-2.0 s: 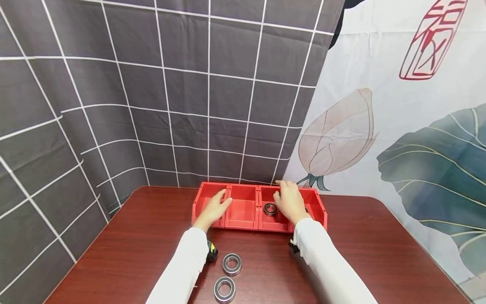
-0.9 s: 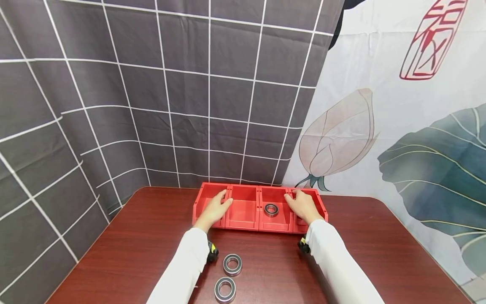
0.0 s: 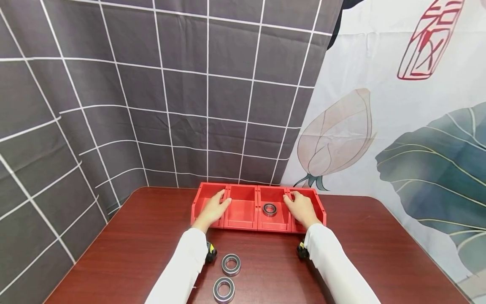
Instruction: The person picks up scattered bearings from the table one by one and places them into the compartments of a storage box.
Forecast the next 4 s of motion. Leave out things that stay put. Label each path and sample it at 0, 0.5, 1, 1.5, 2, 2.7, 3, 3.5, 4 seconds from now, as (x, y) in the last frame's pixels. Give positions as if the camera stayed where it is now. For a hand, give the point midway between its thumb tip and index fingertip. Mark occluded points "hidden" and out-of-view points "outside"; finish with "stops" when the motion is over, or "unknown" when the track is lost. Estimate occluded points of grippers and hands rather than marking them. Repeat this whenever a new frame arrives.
left hand: (230, 196) (230, 196) (230, 197) (235, 196) (242, 211) (248, 240) (249, 254) (248, 264) (245, 271)

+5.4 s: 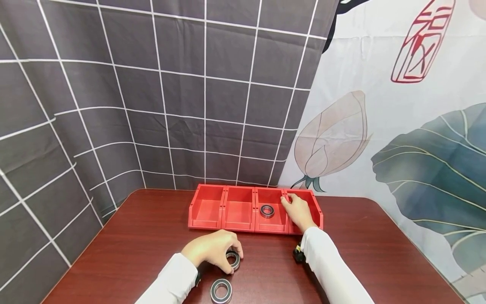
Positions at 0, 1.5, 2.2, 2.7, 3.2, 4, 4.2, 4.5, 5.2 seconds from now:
metal ball bearing: (232, 260) (238, 227) (238, 217) (239, 212) (239, 207) (241, 204) (243, 203) (245, 204) (247, 206)
left hand: (239, 268) (247, 232) (247, 221) (248, 216) (248, 211) stops

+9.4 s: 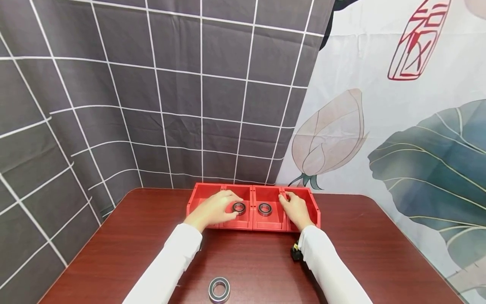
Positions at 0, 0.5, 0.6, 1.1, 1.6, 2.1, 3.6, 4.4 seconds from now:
metal ball bearing: (219, 289) (219, 289) (219, 289) (219, 289) (219, 289) (219, 289) (220, 288) (221, 275)
left hand: (242, 210) (240, 217) (240, 219) (239, 229) (239, 252) (240, 280) (231, 298) (230, 282)

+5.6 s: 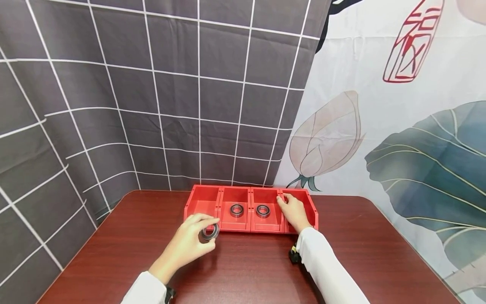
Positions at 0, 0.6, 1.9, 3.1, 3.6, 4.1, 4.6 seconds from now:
metal ball bearing: (209, 231) (205, 221) (205, 204) (211, 203) stops
left hand: (219, 232) (215, 222) (211, 205) (215, 205) (215, 207) stops

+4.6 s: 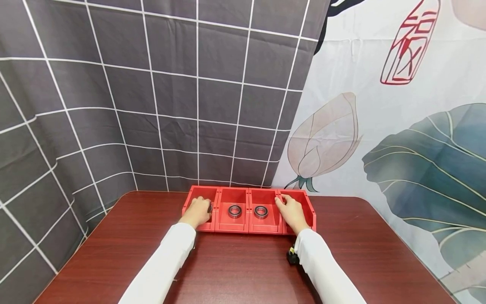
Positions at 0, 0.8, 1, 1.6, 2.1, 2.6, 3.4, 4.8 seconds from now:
left hand: (213, 211) (213, 211) (213, 210) (213, 203) (211, 200) (217, 203) (225, 214) (235, 229)

